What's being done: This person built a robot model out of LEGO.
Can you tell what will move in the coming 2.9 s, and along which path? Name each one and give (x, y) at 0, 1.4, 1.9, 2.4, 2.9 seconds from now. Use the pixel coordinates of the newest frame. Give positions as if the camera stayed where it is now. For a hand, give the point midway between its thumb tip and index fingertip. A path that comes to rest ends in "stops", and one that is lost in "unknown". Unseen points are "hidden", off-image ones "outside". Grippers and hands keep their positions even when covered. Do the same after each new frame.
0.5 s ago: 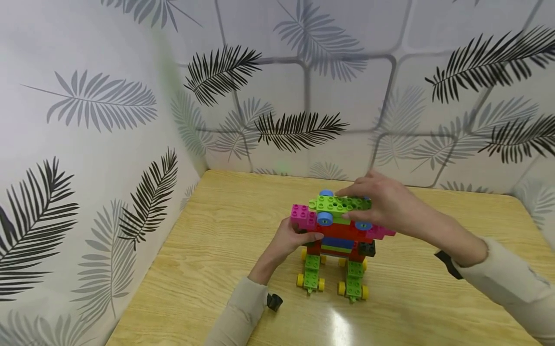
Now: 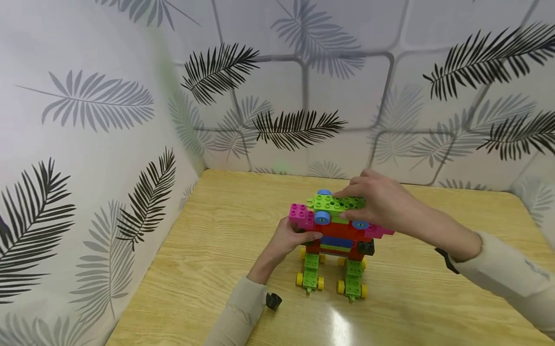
right hand: (334, 207) (335, 207) (336, 205) (337, 201) (351, 176)

